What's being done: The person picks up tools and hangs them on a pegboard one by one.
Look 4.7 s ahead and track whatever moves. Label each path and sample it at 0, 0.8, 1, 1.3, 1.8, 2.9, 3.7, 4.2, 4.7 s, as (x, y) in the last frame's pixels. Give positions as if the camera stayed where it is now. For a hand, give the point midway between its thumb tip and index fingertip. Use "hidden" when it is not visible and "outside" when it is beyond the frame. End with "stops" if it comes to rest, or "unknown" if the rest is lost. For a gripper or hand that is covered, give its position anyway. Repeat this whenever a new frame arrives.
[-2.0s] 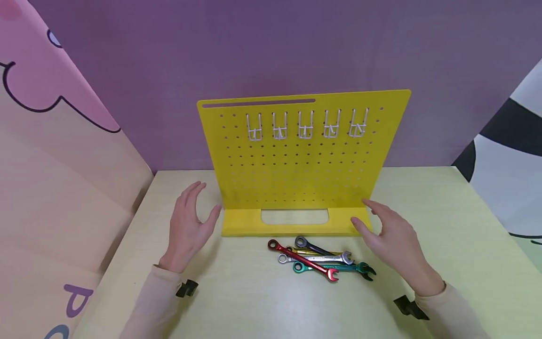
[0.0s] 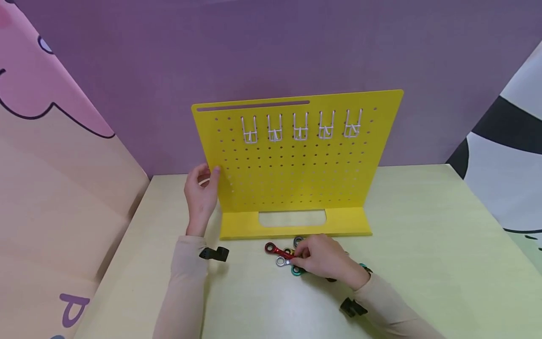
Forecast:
red wrench: (297, 261) (296, 258) (297, 255) (297, 249) (294, 239) (275, 211) (269, 198) (267, 183) (266, 174)
right hand: (302, 260) (303, 257) (303, 253) (303, 249) (300, 240) (283, 214) (278, 199) (277, 185) (276, 176)

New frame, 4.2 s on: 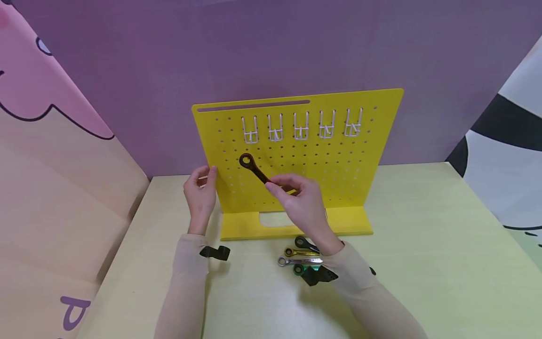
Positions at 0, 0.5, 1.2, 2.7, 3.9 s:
red wrench: (268, 183) (267, 174) (269, 166) (267, 165) (260, 164)
right hand: (278, 185) (277, 176) (279, 168) (275, 162) (270, 164)

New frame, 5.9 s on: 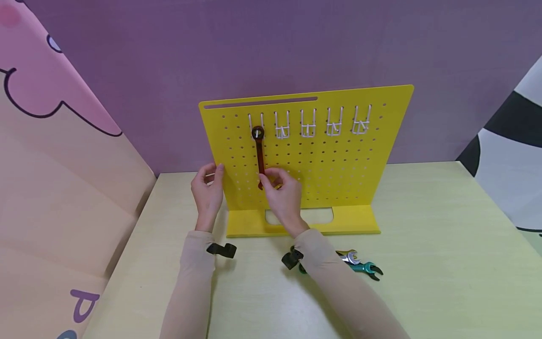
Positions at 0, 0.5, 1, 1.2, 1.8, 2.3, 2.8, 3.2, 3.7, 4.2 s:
right hand: (272, 174) (272, 175) (272, 176) (273, 177) (273, 188) (279, 205) (290, 215) (299, 224) (312, 243) (316, 257)

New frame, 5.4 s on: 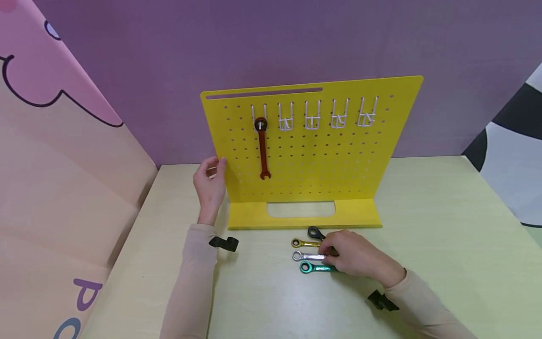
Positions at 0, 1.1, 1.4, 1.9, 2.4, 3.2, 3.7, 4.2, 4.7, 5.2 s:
silver wrench: (326, 257) (325, 252) (325, 249) (324, 243) (324, 239) (315, 226) (308, 219) (304, 209) (296, 198) (295, 187)
right hand: (328, 257) (327, 253) (327, 249) (325, 241) (326, 235) (323, 223) (314, 214) (311, 202) (303, 192) (302, 179)

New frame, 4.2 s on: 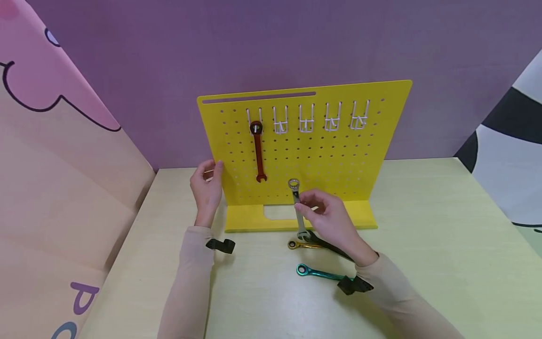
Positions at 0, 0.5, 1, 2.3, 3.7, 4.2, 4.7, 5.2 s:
silver wrench: (299, 210) (291, 199) (290, 188) (288, 166) (283, 159) (281, 158) (282, 156) (283, 154)
right hand: (306, 204) (299, 193) (297, 181) (295, 155) (291, 146) (289, 147) (291, 153) (291, 159)

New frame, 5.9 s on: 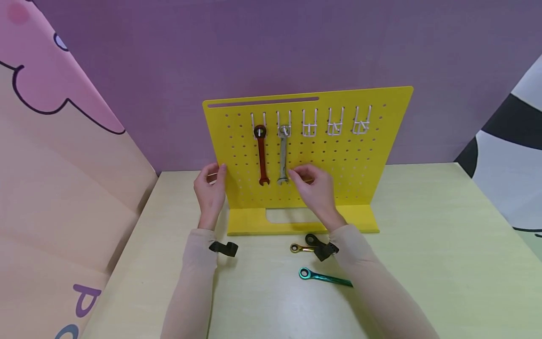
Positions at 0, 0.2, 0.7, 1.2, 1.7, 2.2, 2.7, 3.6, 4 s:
black wrench: (321, 245) (321, 245) (321, 245) (321, 245) (321, 245) (321, 245) (345, 253) stops
right hand: (299, 172) (302, 179) (312, 194) (321, 211) (333, 227) (338, 242) (336, 251) stops

